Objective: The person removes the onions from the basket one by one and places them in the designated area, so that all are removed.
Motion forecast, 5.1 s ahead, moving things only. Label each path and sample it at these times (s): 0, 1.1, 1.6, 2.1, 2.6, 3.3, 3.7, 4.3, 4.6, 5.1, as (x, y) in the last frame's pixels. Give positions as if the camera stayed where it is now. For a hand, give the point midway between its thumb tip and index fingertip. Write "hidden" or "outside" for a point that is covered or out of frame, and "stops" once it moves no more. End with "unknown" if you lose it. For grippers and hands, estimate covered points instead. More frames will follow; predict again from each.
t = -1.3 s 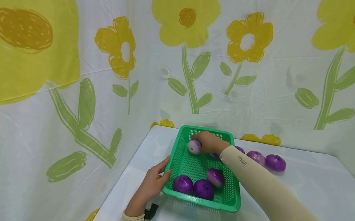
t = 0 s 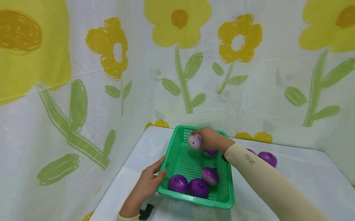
purple onion with pale underside: (195, 142) (217, 139) (228, 140) (241, 141) (247, 150) (243, 165) (238, 169) (238, 170) (238, 170) (236, 167)
right hand: (193, 141) (217, 139) (225, 141) (236, 142) (243, 150) (240, 165) (235, 169) stops

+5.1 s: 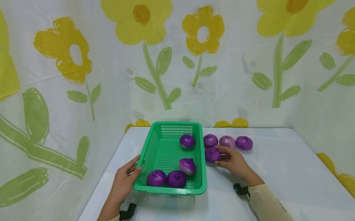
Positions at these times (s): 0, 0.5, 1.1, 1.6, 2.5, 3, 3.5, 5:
right hand: (214, 156) (214, 156) (214, 156) (218, 155) (198, 146) (171, 158) (156, 171) (150, 178)

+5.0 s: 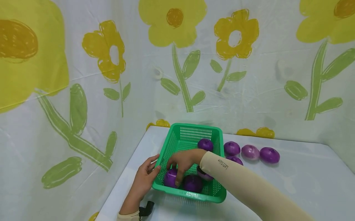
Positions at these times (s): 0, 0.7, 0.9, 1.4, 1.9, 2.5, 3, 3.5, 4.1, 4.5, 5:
purple onion: (172, 178) (177, 171) (180, 169) (192, 164) (210, 154) (246, 158) (253, 161) (254, 165) (253, 167) stops
right hand: (169, 179) (173, 174) (177, 172) (188, 166) (210, 155) (249, 158) (256, 162) (257, 166) (254, 168) stops

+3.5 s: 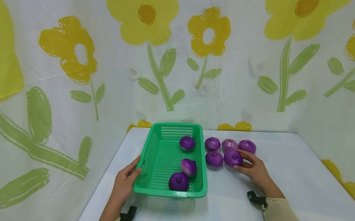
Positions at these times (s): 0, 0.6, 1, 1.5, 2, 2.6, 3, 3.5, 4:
right hand: (236, 159) (233, 161) (232, 161) (232, 161) (232, 161) (233, 161) (234, 162) (236, 161) (211, 165)

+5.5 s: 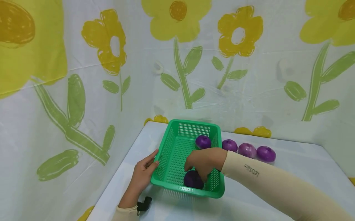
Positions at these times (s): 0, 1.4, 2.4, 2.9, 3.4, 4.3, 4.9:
dark purple onion: (194, 180) (195, 181) (197, 173) (199, 157) (218, 144) (268, 160) (274, 166)
right hand: (193, 181) (193, 187) (194, 177) (198, 161) (218, 145) (271, 161) (277, 167)

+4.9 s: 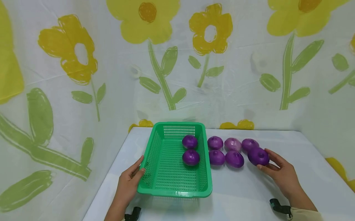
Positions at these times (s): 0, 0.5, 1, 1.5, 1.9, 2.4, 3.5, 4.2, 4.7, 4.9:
right hand: (261, 158) (260, 160) (257, 162) (255, 162) (256, 162) (256, 161) (259, 159) (220, 166) (195, 152) (191, 145)

